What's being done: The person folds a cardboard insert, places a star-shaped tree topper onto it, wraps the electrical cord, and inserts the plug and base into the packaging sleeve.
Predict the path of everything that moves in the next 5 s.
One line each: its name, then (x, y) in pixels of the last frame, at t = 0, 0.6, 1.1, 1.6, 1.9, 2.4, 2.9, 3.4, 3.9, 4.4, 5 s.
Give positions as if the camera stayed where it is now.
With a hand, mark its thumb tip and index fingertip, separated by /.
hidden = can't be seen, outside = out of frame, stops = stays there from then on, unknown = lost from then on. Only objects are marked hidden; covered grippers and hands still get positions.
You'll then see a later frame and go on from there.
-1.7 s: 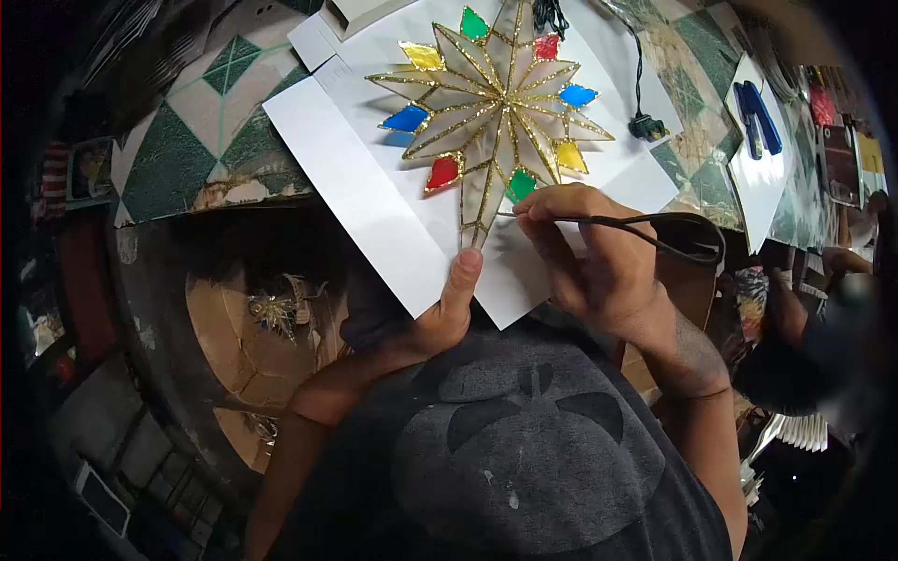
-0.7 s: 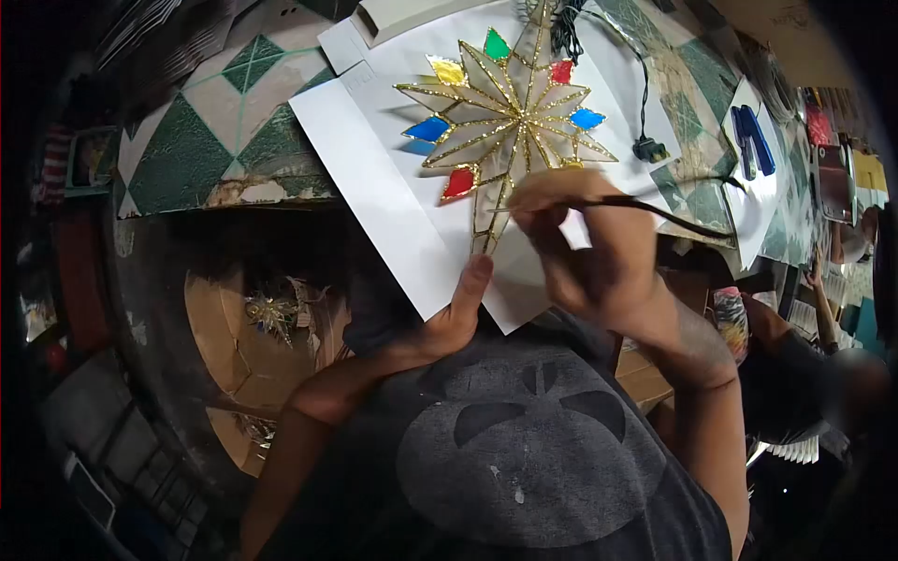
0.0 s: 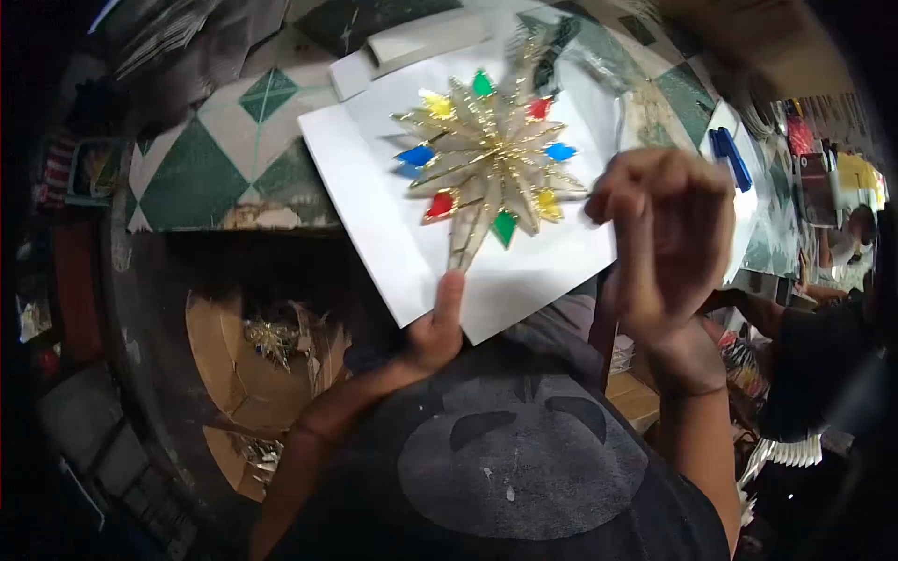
gold star tree topper: (497, 151) (499, 159) (499, 159) (499, 159) (499, 159) (499, 159) (499, 159) (499, 159) (499, 159) (481, 165) (478, 168)
white cardboard insert: (456, 189) (467, 171) (467, 171) (458, 186) (451, 209) (459, 213) (467, 217) (475, 217) (471, 203) (461, 200) (462, 197)
white twist tie: hidden hidden hidden (560, 299) (552, 331) (548, 313) (503, 281) (505, 277) stops
left hand: (455, 281)/(447, 249) (447, 329)/(431, 293) (389, 301)/(382, 279) (425, 324)/(428, 290) (420, 320)/(418, 287) (374, 299)/(401, 272) (421, 353)/(420, 318) (405, 355)/(405, 320) (409, 350)/(415, 315) (415, 297)/(401, 264) (416, 293)/(421, 261)
right hand: (610, 201)/(639, 174) outside outside (533, 263)/(533, 246) (531, 291)/(530, 285) (536, 286)/(530, 274) (505, 291)/(504, 279) (495, 281)/(496, 273) (599, 292)/(601, 280) (500, 289)/(515, 256) (478, 305)/(482, 268)

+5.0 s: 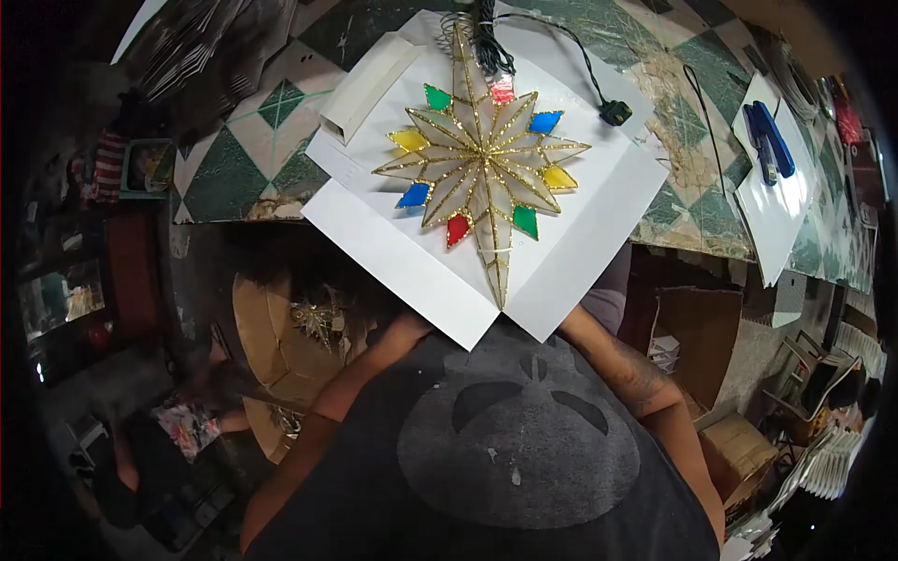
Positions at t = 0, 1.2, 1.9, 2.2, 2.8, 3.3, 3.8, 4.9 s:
gold star tree topper: (484, 156) (484, 181) (477, 156) (480, 162) (600, 125) (586, 61) stops
white cardboard insert: (485, 185) (484, 204) (478, 186) (481, 182) (590, 149) (577, 93) stops
green power cord with plug: (490, 42) (490, 42) (490, 42) (490, 42) (458, 52) (439, 145) (449, 163) (453, 106)
left hand: (432, 279)/(443, 249) (440, 270)/(442, 249) (489, 271)/(512, 211) (502, 281)/(519, 222) (412, 92)/(417, 67) (458, 155)/(439, 140) (472, 167)/(448, 156) (457, 145)/(444, 132)
right hand: (502, 295)/(509, 258) (518, 281)/(511, 254) (524, 215)/(475, 204) (526, 192)/(476, 183) (756, 246)/(773, 157) (483, 153)/(474, 119) (490, 157)/(485, 148) (493, 149)/(498, 154)

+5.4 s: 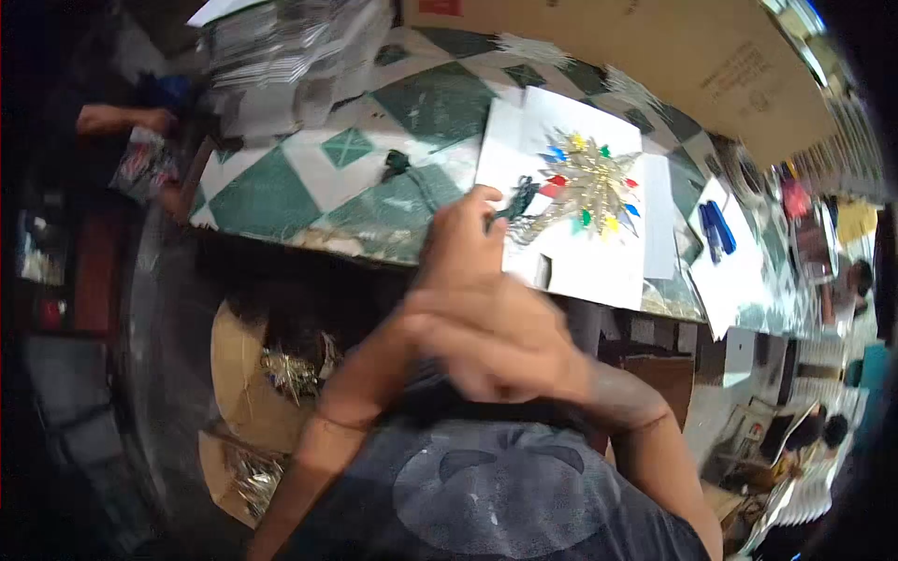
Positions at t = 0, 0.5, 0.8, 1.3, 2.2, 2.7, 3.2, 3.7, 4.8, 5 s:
gold star tree topper: (592, 180) (604, 176) (611, 177) (596, 168) stops
green power cord with plug: (516, 203) (497, 186) (449, 147) (535, 169) (469, 212) (448, 231) (595, 238) (595, 238) (461, 187) (429, 208)
small silver label sticker: hidden hidden hidden hidden hidden hidden hidden hidden (560, 253) (596, 302)
left hand: (497, 225)/(493, 206) (504, 178)/(499, 190) (444, 136)/(455, 137) (537, 130)/(553, 146) (449, 256)/(480, 221) (488, 280)/(495, 265) (665, 233)/(683, 220) (709, 191)/(713, 196) (559, 272)/(562, 252) (579, 278)/(584, 253)
right hand: (435, 333)/(423, 303) (532, 236)/(539, 215) (544, 237)/(553, 216) (526, 265)/(542, 236) (653, 313)/(653, 303) (631, 270)/(633, 277) (749, 204)/(748, 202) (717, 190)/(716, 186) (631, 238)/(629, 217) (618, 256)/(623, 240)

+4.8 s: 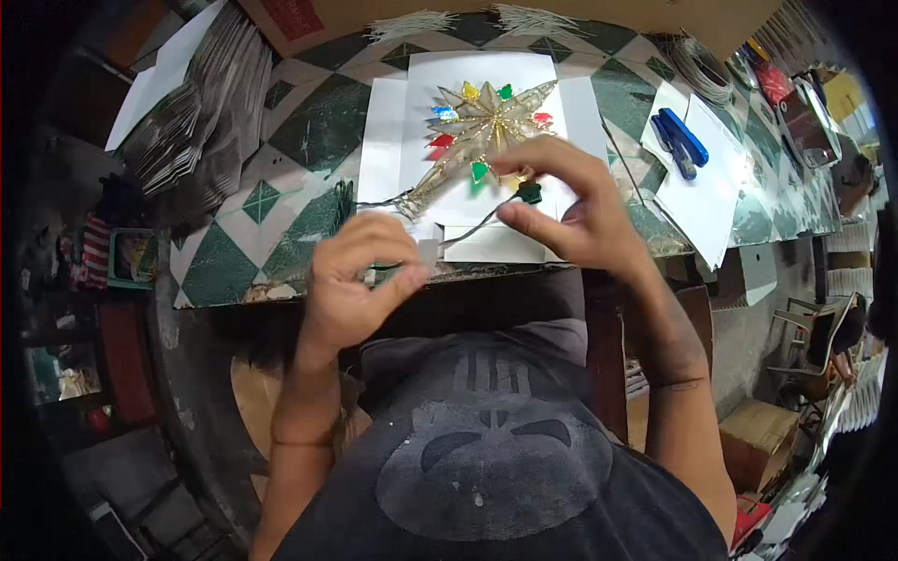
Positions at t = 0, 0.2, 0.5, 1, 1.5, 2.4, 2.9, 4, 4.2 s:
green power cord with plug: (345, 208) (340, 230) (339, 230) (338, 231) (332, 227) (331, 232) (329, 233) (319, 222) (309, 217)
small silver label sticker: (428, 252) (482, 289) (477, 241) (494, 247) (491, 255) (472, 221) (470, 219) hidden hidden
left hand: (434, 272)/(427, 252) (473, 265)/(470, 237) (487, 265)/(485, 250) (493, 280)/(494, 271) (473, 261)/(463, 266) (472, 260)/(458, 268) (473, 258)/(456, 267) (460, 242)/(453, 224) (599, 192)/(616, 152)
right hand: (509, 206)/(499, 181) (527, 221)/(520, 203) (514, 276)/(521, 258) (519, 267)/(524, 252) (521, 278)/(515, 264) (510, 249)/(512, 249) (509, 247)/(511, 247) (589, 175)/(575, 162) (730, 117)/(729, 111)

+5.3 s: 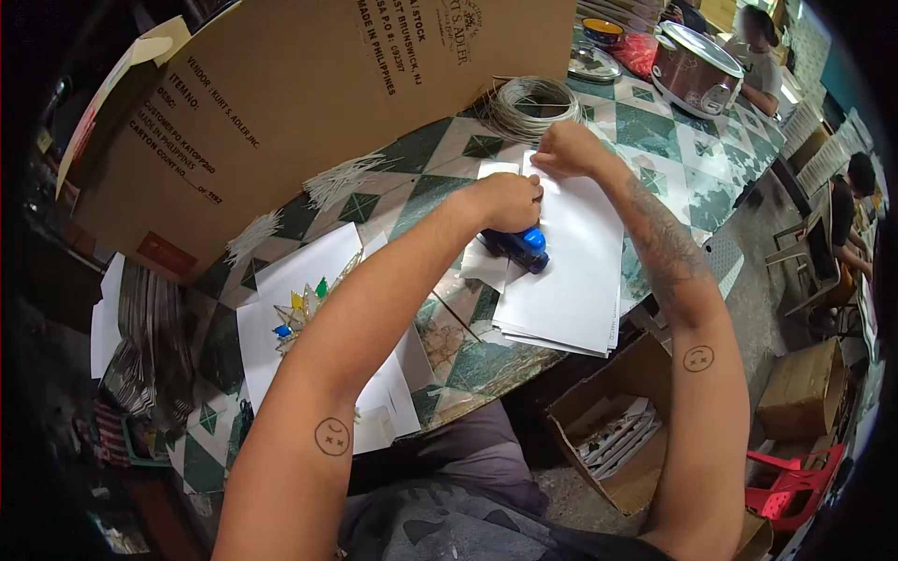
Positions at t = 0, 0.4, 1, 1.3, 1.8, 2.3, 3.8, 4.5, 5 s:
green power cord with plug: (243, 418) (243, 418) (243, 418) (243, 418) (267, 428) (273, 434) (291, 444) stops
small silver label sticker: hidden hidden hidden (274, 464) (276, 471) (317, 484) hidden hidden hidden
white printed caution label: (540, 161) (606, 132) (463, 238) (244, 372) (330, 488) (310, 460) (350, 426) stops
left hand: (533, 207)/(530, 201) (530, 208)/(525, 200) (407, 271)/(416, 252) (255, 414)/(254, 405) (309, 481)/(281, 438) (317, 483)/(312, 472) (340, 450)/(329, 456) stops
right hand: (545, 156)/(554, 158) (613, 111)/(612, 113) (492, 146)/(472, 154) (251, 320)/(261, 311) (292, 493)/(291, 485) (330, 483)/(348, 485) (361, 428)/(369, 430) (348, 444)/(352, 442) (358, 434)/(364, 433)

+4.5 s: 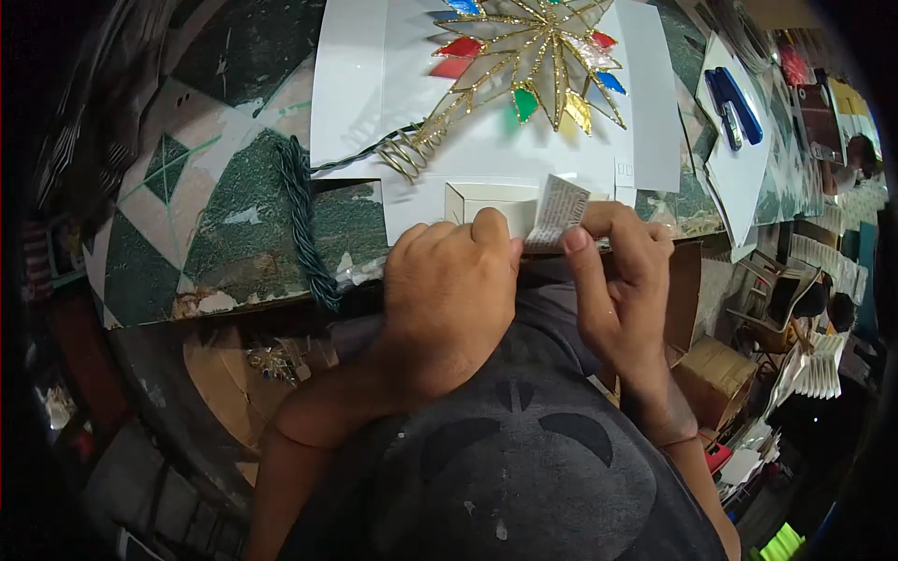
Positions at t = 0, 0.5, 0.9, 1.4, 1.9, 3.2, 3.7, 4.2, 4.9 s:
green power cord with plug: (305, 222) (304, 217) (306, 220) (306, 219) (309, 219) (308, 190) (314, 194) (351, 199) (338, 237)
white printed caution label: (558, 213) (551, 213) (548, 207) (552, 208) (546, 208) (534, 255) (544, 321) (579, 412) (466, 390)
right hand: (568, 241)/(570, 238) (567, 226)/(570, 225) (562, 218)/(568, 221) (566, 223)/(570, 228) (563, 218)/(567, 224) (674, 252)/(681, 215) (563, 337)/(556, 295) (441, 329)/(414, 329) (419, 374)/(405, 369)

